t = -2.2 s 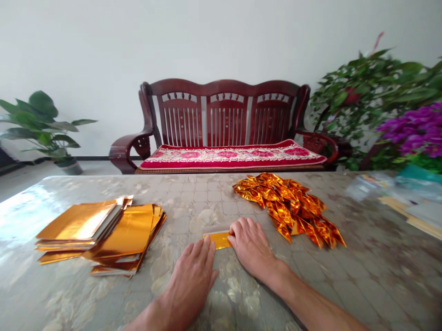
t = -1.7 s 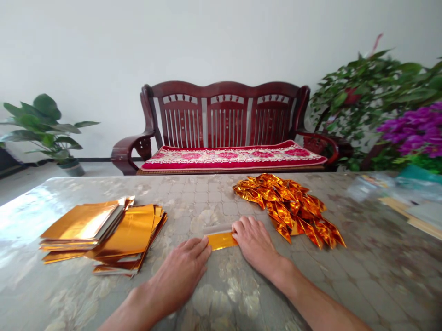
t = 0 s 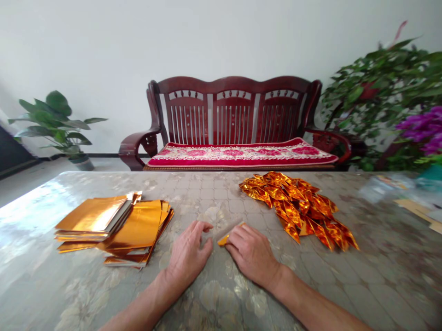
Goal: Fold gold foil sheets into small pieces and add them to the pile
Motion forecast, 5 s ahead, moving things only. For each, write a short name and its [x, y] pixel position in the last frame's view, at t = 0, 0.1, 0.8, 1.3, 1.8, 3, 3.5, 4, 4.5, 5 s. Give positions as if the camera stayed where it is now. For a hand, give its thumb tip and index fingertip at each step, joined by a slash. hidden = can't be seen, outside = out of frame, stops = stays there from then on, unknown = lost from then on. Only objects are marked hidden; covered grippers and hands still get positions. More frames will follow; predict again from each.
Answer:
left hand: [207, 239]/[212, 230] [211, 238]/[214, 227] [213, 238]/[218, 227] [213, 239]/[219, 227] [216, 238]/[219, 226] [215, 238]/[216, 222] [214, 237]/[215, 225] [208, 247]/[216, 244] [210, 260]/[223, 247] [210, 258]/[222, 245]
right hand: [228, 243]/[231, 247] [228, 243]/[230, 247] [231, 237]/[231, 242] [231, 237]/[232, 241] [231, 237]/[232, 241] [233, 232]/[235, 238] stops

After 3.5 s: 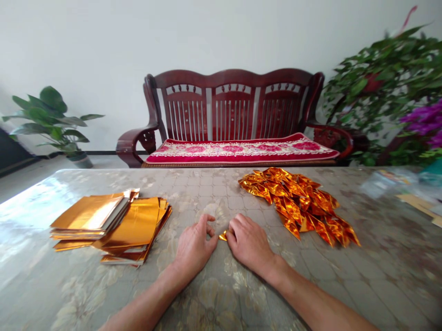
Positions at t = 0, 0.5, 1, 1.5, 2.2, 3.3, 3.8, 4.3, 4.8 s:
left hand: [213, 234]/[214, 221] [206, 244]/[215, 241] [209, 257]/[222, 244] [208, 255]/[220, 242] [211, 255]/[219, 246] [216, 253]/[223, 249] [220, 251]/[227, 244] [221, 255]/[227, 251] [233, 274]/[239, 253]
right hand: [231, 230]/[233, 233] [229, 229]/[231, 232] [230, 230]/[232, 233] [230, 230]/[232, 233] [233, 230]/[233, 235] [235, 231]/[235, 234] [233, 234]/[235, 233] [240, 235]/[236, 234] [239, 229]/[241, 223]

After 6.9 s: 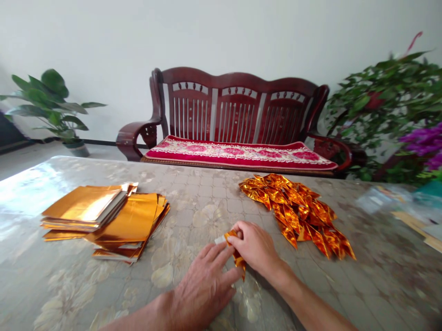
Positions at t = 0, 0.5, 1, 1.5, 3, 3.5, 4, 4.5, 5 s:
folded gold foil sheet: [233, 248] [233, 251] [232, 253] [232, 254] [230, 257] [231, 260] [235, 260] [238, 259] [239, 261]
left hand: [233, 287]/[241, 274] [230, 283]/[237, 258] [230, 283]/[238, 259] [228, 282]/[235, 259] [216, 246]/[225, 243] [218, 252]/[223, 249] [222, 250]/[223, 250] [225, 254]/[224, 246] [224, 252]/[224, 246]
right hand: [232, 236]/[234, 237] [234, 237]/[231, 240] [232, 237]/[228, 240] [231, 238]/[225, 240] [229, 240]/[226, 244] [232, 241]/[227, 244] [246, 245]/[239, 247] [244, 246]/[242, 250] [241, 246]/[232, 246]

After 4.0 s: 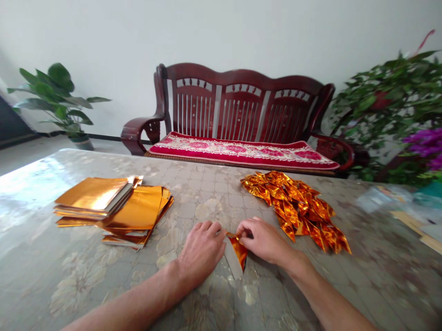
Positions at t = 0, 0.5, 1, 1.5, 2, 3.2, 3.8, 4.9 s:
right hand: [246, 237]/[240, 238] [244, 238]/[242, 241] [241, 238]/[233, 238] [242, 238]/[231, 240] [240, 238]/[233, 238] [234, 241]/[232, 241] [238, 241]/[230, 242] [252, 236]/[249, 249]

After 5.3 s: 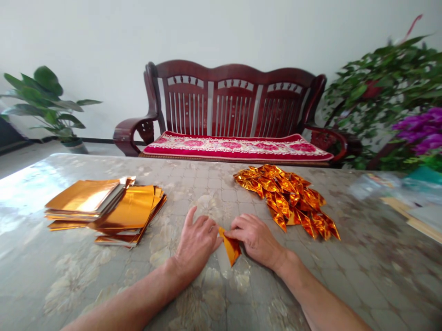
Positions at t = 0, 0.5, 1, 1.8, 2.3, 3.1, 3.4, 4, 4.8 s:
folded gold foil sheet: [230, 246] [231, 247] [228, 241] [225, 240] stops
left hand: [219, 234]/[216, 234] [218, 239]/[225, 236] [219, 236]/[226, 230] [221, 248]/[228, 232] [227, 252]/[227, 233] [227, 256]/[227, 230] [228, 256]/[232, 238] [227, 274]/[236, 243] [220, 242]/[219, 243]
right hand: [231, 234]/[224, 236] [232, 234]/[228, 240] [239, 247]/[231, 245] [229, 243]/[233, 243] [230, 244]/[232, 243] [232, 239]/[230, 237] [231, 237]/[229, 235] [235, 232]/[227, 232] [234, 246]/[235, 252]

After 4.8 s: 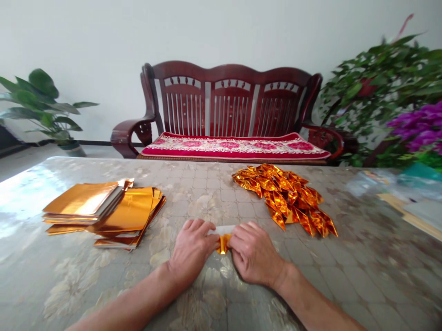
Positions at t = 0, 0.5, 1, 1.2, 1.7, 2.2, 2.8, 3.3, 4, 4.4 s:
folded gold foil sheet: [223, 240] [220, 240] [220, 241] [220, 241] [220, 244] [220, 245] [219, 247] [219, 248] [221, 233] [221, 223]
left hand: [220, 242]/[219, 243] [215, 236]/[217, 227] [218, 238]/[209, 226] [218, 237]/[212, 228] [215, 235]/[210, 240] [214, 249]/[209, 252] [212, 241]/[210, 237] [210, 242]/[210, 241] [209, 232]/[214, 234] [217, 229]/[212, 226]
right hand: [233, 245]/[234, 251] [228, 236]/[226, 224] [228, 236]/[232, 230] [228, 237]/[228, 231] [227, 237]/[229, 239] [227, 244]/[231, 246] [226, 243]/[231, 242] [227, 245]/[231, 245] [236, 234]/[239, 246] [234, 225]/[237, 242]

